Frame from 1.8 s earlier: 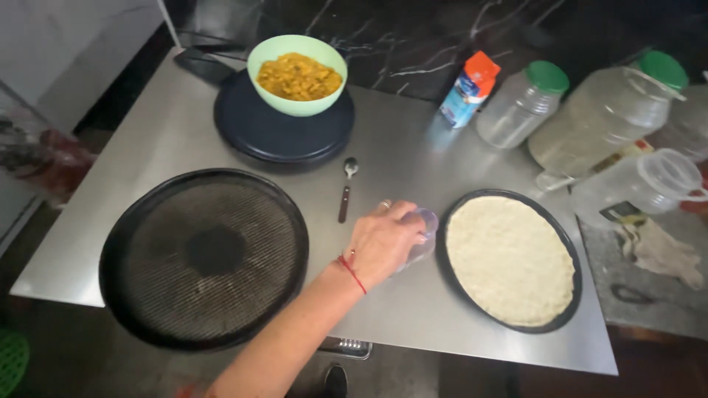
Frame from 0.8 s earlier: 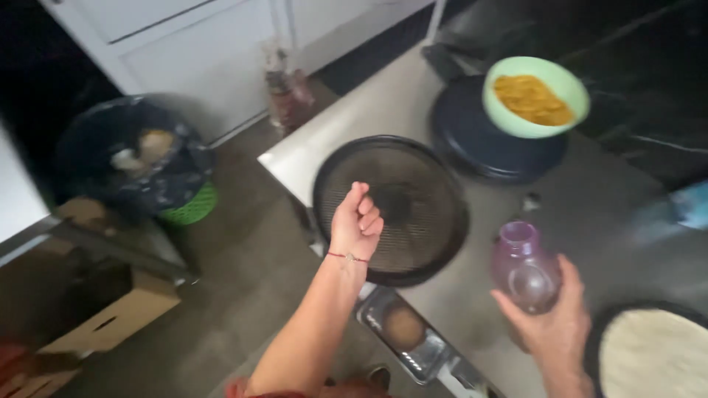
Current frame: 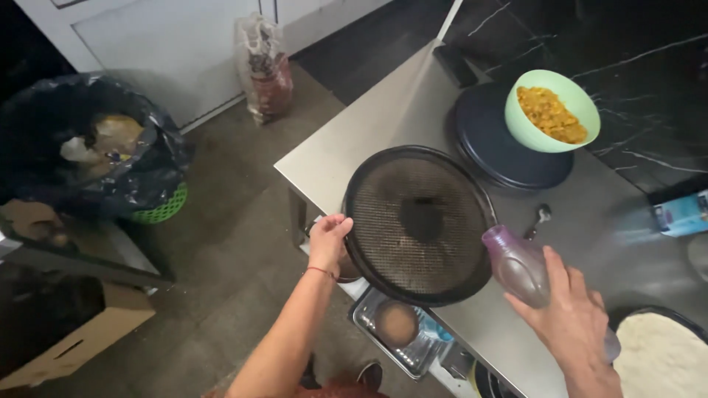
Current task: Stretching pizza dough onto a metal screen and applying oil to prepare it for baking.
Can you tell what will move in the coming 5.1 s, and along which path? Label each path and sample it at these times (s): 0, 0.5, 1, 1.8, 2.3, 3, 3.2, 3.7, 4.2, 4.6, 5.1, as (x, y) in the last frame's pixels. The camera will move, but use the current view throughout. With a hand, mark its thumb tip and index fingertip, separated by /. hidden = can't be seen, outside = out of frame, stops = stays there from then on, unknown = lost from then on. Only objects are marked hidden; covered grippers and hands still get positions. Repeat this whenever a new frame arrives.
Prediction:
round black textured pizza pan: (420, 223) (418, 226) (419, 226) (423, 218) (428, 220) (427, 216) (429, 213) (418, 208) (420, 214) (349, 233) (122, 365)
translucent purple oil bottle: (520, 271) (515, 266) (550, 256) (593, 291) (593, 291) (593, 291) (593, 291) (593, 291) (593, 291) hidden hidden
left hand: (348, 220)/(344, 218) (348, 223)/(340, 210) (347, 223)/(340, 210) (352, 217)/(344, 195) (353, 217)/(350, 201) (350, 213)/(345, 193) (355, 226)/(345, 205) (339, 185)/(337, 178) (347, 189)/(340, 185) (254, 257)/(233, 251) outside
right hand: (511, 299)/(550, 247) (510, 295)/(543, 240) (521, 279)/(587, 237) (434, 269)/(474, 247) (374, 204)/(390, 179) (378, 245)/(387, 209) (409, 222)/(427, 195) (429, 190)/(449, 165) (426, 256)/(438, 226) (470, 218)/(483, 190) outside/(73, 356)

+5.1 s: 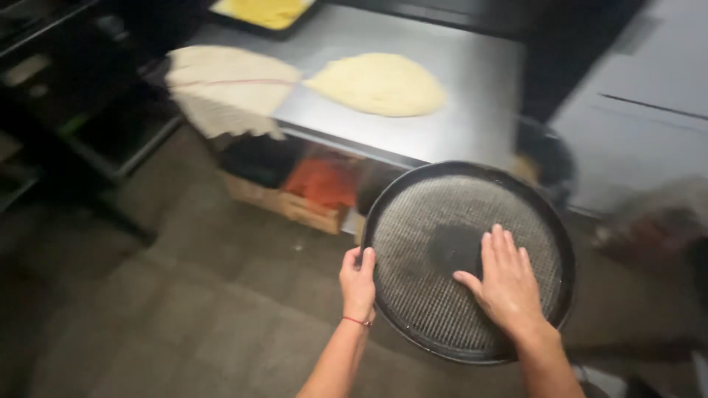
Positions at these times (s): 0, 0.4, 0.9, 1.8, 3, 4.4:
round black textured pizza pan: (465, 260) (323, 223) (218, 95) (226, 75) (225, 38) (225, 38)
left hand: (373, 252)/(369, 248) (269, 215)/(267, 210) (176, 130)/(177, 132) (180, 80)/(178, 71) (305, 70)/(300, 65) (272, 11)/(289, 15)
right hand: (459, 273)/(486, 233) (309, 192)/(320, 159) (226, 143)/(229, 142) (225, 59)/(251, 49) (310, 85)/(331, 54) (309, 14)/(308, 20)

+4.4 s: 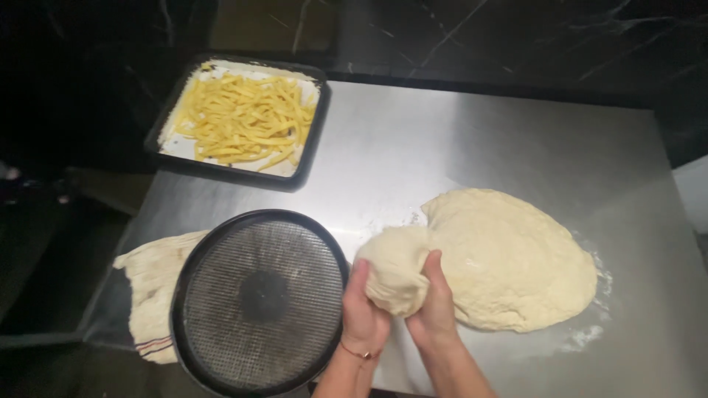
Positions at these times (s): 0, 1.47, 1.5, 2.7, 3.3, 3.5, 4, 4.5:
small portion of pizza dough: (396, 269) (237, 374) (239, 384) (284, 320) (272, 310) (274, 309) (259, 321) (278, 331)
left hand: (353, 259)/(373, 237) (198, 334)/(257, 328) (197, 334)/(256, 327) (271, 303)/(278, 273) outside/(261, 363) (262, 376)/(271, 326) (238, 389)/(250, 335) (264, 313)/(270, 285)
right hand: (438, 253)/(409, 233) (229, 370)/(248, 325) (238, 364)/(254, 323) (281, 304)/(291, 276) (264, 397)/(272, 361) (273, 375)/(286, 338) (283, 381)/(297, 328) (276, 322)/(293, 288)

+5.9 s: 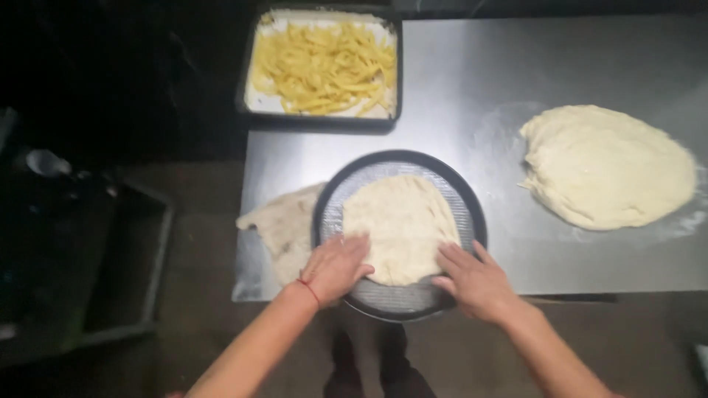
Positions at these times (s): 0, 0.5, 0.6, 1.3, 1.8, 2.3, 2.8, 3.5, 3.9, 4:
round black textured pizza pan: (399, 235) (399, 235) (399, 235) (399, 235) (399, 235) (399, 235) (392, 237) (386, 251) stops
small portion of pizza dough: (399, 230) (400, 233) (401, 238) (401, 245) (404, 267) (402, 263) (407, 252) (399, 265) (395, 256) (393, 251)
left hand: (374, 278)/(371, 253) (399, 278)/(395, 260) (393, 257)/(397, 226) (389, 301)/(390, 276) (395, 237)/(397, 214) (386, 210)/(390, 196) (324, 230)/(324, 218) (391, 228)/(392, 205) (377, 228)/(366, 203) (376, 229)/(361, 206)
right hand: (435, 287)/(434, 255) (425, 294)/(422, 265) (424, 270)/(426, 233) (407, 317)/(402, 282) (398, 243)/(405, 216) (429, 208)/(431, 197) (490, 272)/(501, 277) (396, 232)/(397, 210) (403, 226)/(414, 201) (407, 228)/(421, 204)

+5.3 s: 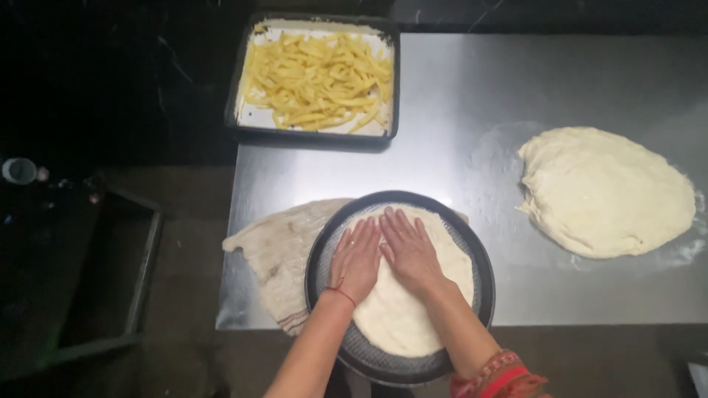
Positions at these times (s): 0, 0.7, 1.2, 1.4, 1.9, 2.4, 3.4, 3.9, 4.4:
round black textured pizza pan: (399, 287) (399, 287) (397, 277) (384, 279) (384, 279) (384, 279) (386, 283) (384, 294) (384, 294)
small portion of pizza dough: (404, 281) (407, 285) (406, 269) (395, 270) (390, 274) (397, 277) (397, 279) (396, 290) (389, 283)
left hand: (377, 246)/(376, 224) (390, 241)/(380, 213) (313, 256)/(311, 231) (370, 239)/(368, 225) (382, 249)/(375, 224) (378, 230)/(374, 207) (334, 224)/(341, 207) (368, 237)/(371, 215) (365, 241)/(352, 218)
right hand: (386, 239)/(385, 214) (418, 245)/(426, 222) (511, 247)/(507, 239) (428, 275)/(430, 250) (391, 256)/(397, 228) (385, 232)/(382, 212) (470, 301)/(487, 285) (382, 241)/(380, 219) (405, 228)/(399, 212)

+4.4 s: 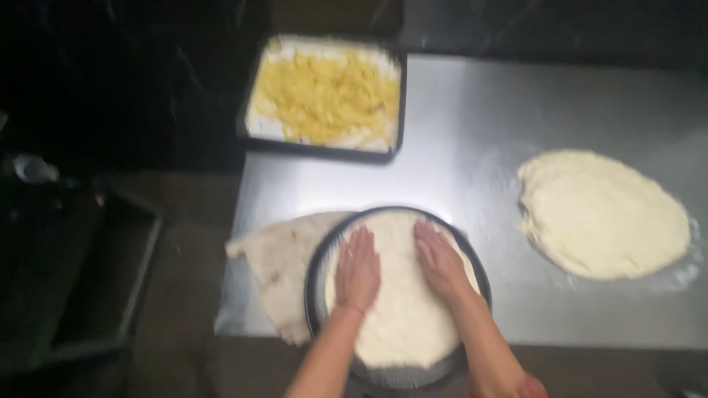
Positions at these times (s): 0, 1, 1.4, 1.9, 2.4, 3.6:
round black textured pizza pan: (398, 298) (398, 298) (398, 298) (398, 298) (386, 270) (392, 299)
small portion of pizza dough: (400, 291) (404, 295) (402, 305) (399, 286) (390, 270) (401, 296)
left hand: (379, 248)/(368, 225) (385, 254)/(384, 230) (374, 238)/(378, 225) (379, 253)/(362, 227) (304, 247)/(301, 233) (376, 241)/(378, 225)
right hand: (418, 238)/(414, 223) (390, 258)/(392, 232) (392, 245)/(389, 229) (426, 234)/(421, 222) (461, 248)/(469, 246) (386, 247)/(389, 224)

